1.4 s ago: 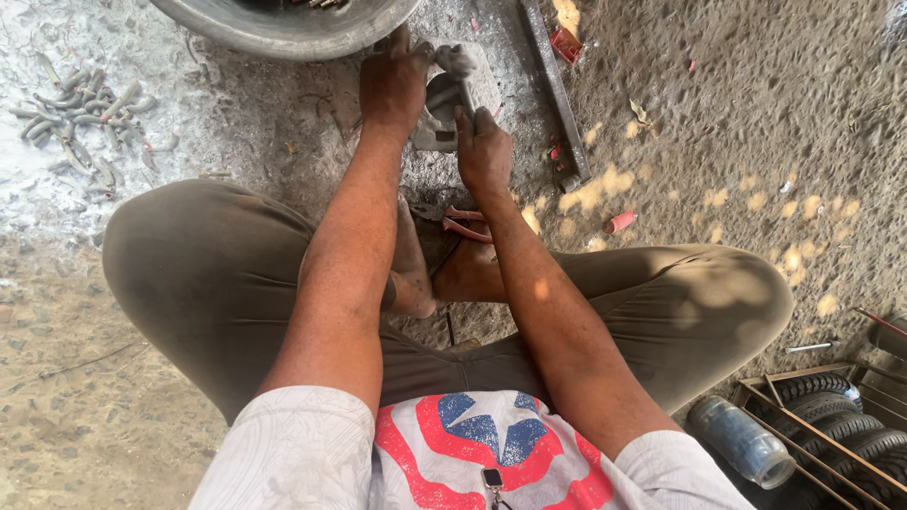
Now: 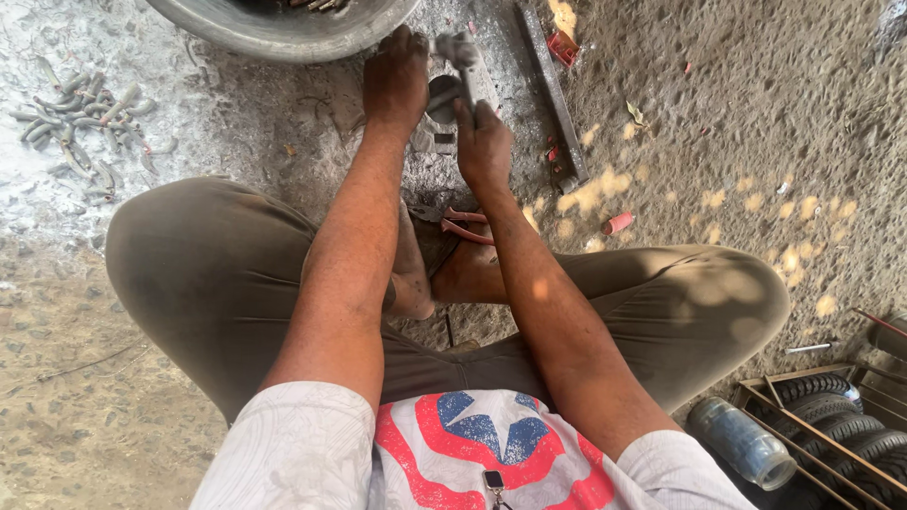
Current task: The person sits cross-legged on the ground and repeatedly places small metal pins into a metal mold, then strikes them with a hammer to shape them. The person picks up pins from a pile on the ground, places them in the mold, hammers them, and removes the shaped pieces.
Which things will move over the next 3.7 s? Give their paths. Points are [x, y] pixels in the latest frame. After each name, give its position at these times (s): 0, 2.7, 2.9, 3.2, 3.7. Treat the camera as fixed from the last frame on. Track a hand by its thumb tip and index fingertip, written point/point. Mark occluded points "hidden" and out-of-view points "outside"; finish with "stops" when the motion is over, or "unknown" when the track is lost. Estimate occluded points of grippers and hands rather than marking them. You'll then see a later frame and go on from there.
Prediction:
steel-handled hammer: [469, 96] [477, 193] stops
short curved grey metal tube: [427, 50] hidden hidden [451, 30] [475, 53]
thin curved metal pin: hidden hidden hidden [472, 65] [494, 61]
left hand: [426, 41]/[420, 33] [475, 50]/[469, 26] [451, 54]/[456, 40] [440, 49]/[454, 35] [477, 71]/[473, 48]
right hand: [455, 90]/[463, 120] [452, 99]/[459, 97] [446, 105]/[456, 98] [474, 71]/[481, 67] [495, 66]/[504, 55]

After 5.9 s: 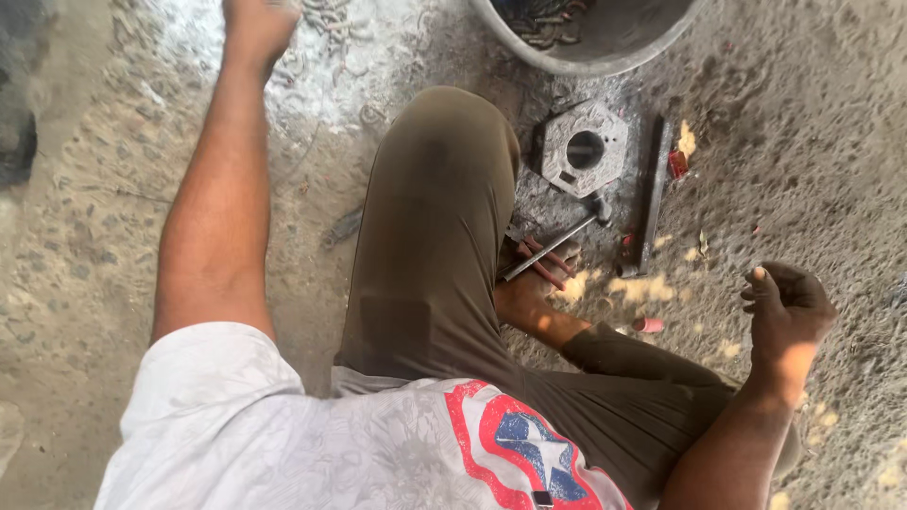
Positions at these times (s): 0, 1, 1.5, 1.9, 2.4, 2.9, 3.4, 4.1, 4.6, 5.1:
short curved grey metal tube: hidden hidden [285, 77] hidden hidden hidden [606, 167] [602, 154] [591, 159] [581, 163]
left hand: [295, 8]/[292, 2] [312, 80]/[301, 72] [279, 85]/[285, 73] [296, 103]/[293, 98] unknown
right hand: [755, 274]/[757, 270] [717, 259]/[727, 252] [717, 261]/[726, 254] [714, 263]/[725, 258] [709, 190]/[721, 191] [573, 211]/[578, 229] [618, 171]/[635, 161] [607, 155]/[614, 155] [593, 156]/[596, 153] [600, 164]/[602, 160]

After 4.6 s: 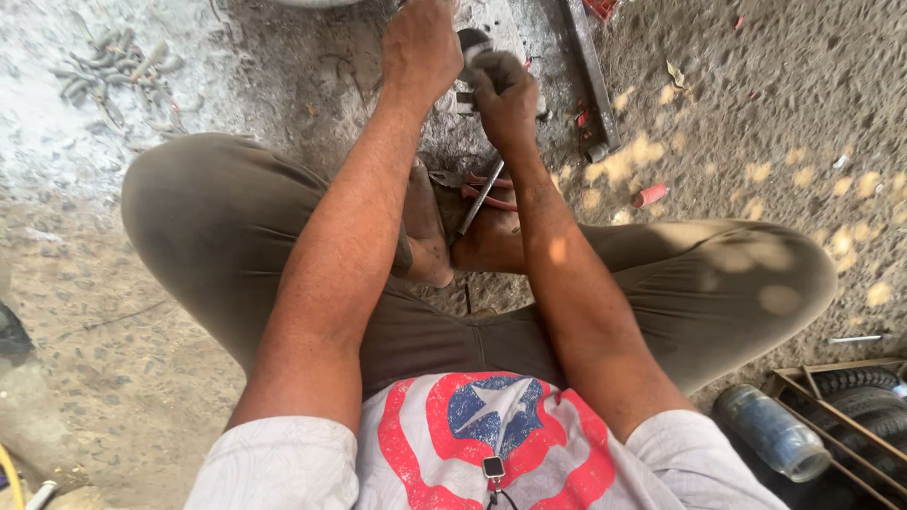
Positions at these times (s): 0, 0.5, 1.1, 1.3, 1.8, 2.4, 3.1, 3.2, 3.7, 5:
steel-handled hammer: [496, 171] [496, 171] [496, 171] [496, 171] [496, 171] [496, 171] [496, 171] [496, 171] [496, 171] [500, 50]
short curved grey metal tube: [472, 57] [467, 67] [484, 48] [483, 45] [480, 38] [477, 29] [470, 37] [473, 35] [478, 27] hidden
left hand: [444, 12]/[446, 6] [477, 67]/[457, 58] [481, 48]/[478, 45] [495, 46]/[478, 40] [456, 33]/[451, 39] [484, 31]/[492, 25] [476, 46]/[481, 36] [482, 46]/[487, 35] [483, 27]/[491, 16] [445, 24]/[431, 10]
right hand: [466, 57]/[467, 51] [483, 58]/[483, 52] [492, 26]/[492, 30] [487, 27]/[489, 31] [488, 59]/[487, 61] [482, 37]/[492, 32] [499, 47]/[499, 51] [500, 54]/[504, 59] [504, 159]/[511, 152] [489, 26]/[490, 74]

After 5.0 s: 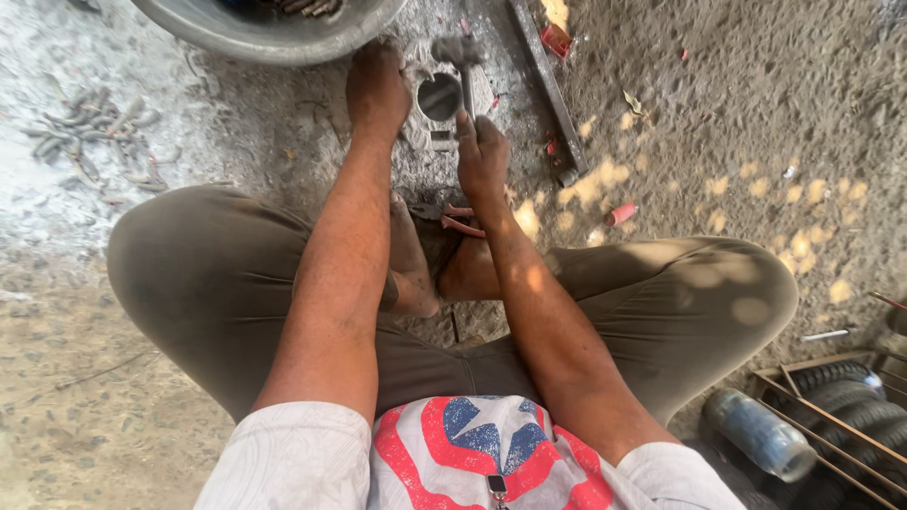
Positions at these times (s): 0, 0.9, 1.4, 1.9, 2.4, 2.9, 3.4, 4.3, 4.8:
steel-handled hammer: [468, 98] [450, 100] [472, 87] [453, 103] [446, 86] [443, 95] [447, 110] [463, 74] [451, 98]
left hand: [414, 68]/[400, 56] [412, 65]/[401, 52] [407, 70]/[395, 59] [406, 71]/[398, 59] [402, 40]/[408, 40] [418, 60]/[410, 39] [403, 45]/[405, 38] [398, 56]/[398, 50] [404, 53]/[401, 42]
right hand: [456, 74]/[460, 116] [442, 88]/[448, 122] [459, 77]/[459, 115] [447, 110]/[452, 129] [439, 89]/[456, 114] [437, 98]/[448, 123] [437, 96]/[454, 124] [449, 71]/[448, 95] [438, 92]/[443, 126]

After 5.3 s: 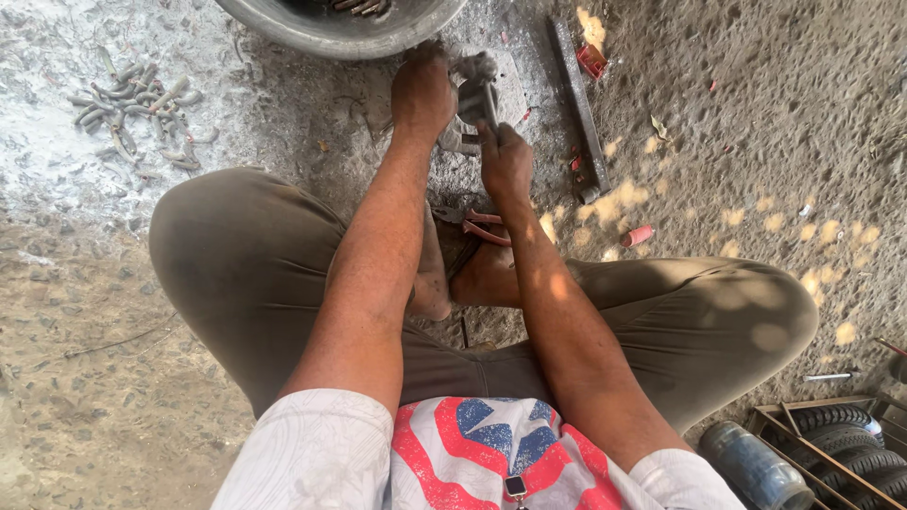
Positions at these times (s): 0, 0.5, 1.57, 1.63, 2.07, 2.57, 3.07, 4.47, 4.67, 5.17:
steel-handled hammer: [490, 109] [485, 117] [489, 194] stops
short curved grey metal tube: hidden hidden [486, 32] [493, 30] [506, 55] hidden hidden hidden hidden hidden
left hand: [450, 68]/[442, 47] [447, 68]/[448, 52] [495, 51]/[476, 31] [504, 46]/[482, 28] [523, 62]/[506, 41] [451, 62]/[451, 55] [461, 70]/[461, 57] [445, 84]/[445, 70] stops
right hand: [474, 108]/[479, 139] [473, 114]/[481, 137] [512, 76]/[499, 57] [520, 69]/[502, 47] [522, 81]/[515, 73] [522, 71]/[529, 69] [476, 105]/[486, 104] [484, 117]/[482, 107] stops

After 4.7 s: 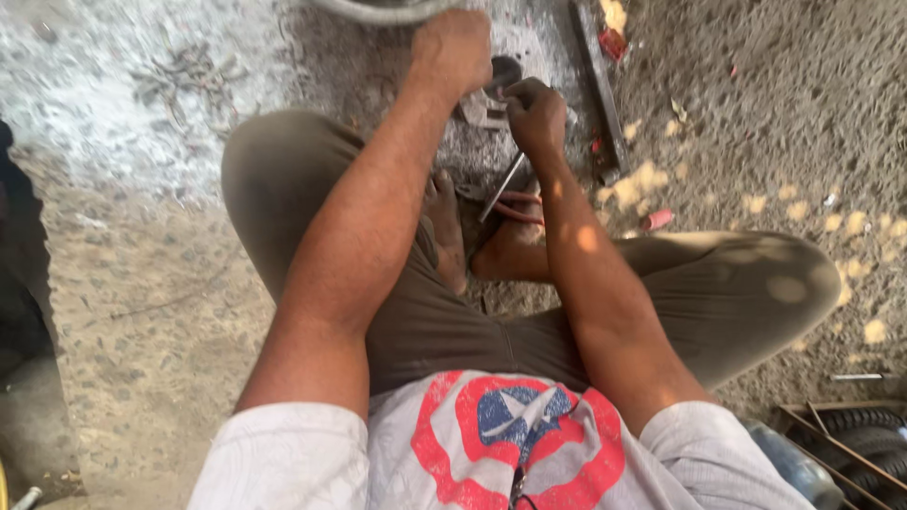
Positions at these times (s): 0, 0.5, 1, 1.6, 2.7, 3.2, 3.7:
left hand: [476, 58]/[475, 44] [475, 61]/[474, 49] [489, 62]/[477, 57] [515, 41]/[511, 19] [480, 51]/[476, 50] [498, 54]/[485, 45] [496, 56]/[481, 50]
right hand: [509, 89]/[507, 80] [513, 91]/[512, 80] [522, 56]/[525, 54] [530, 40]/[537, 29] [507, 92]/[503, 87] [505, 96]/[504, 87] [514, 97]/[515, 91]

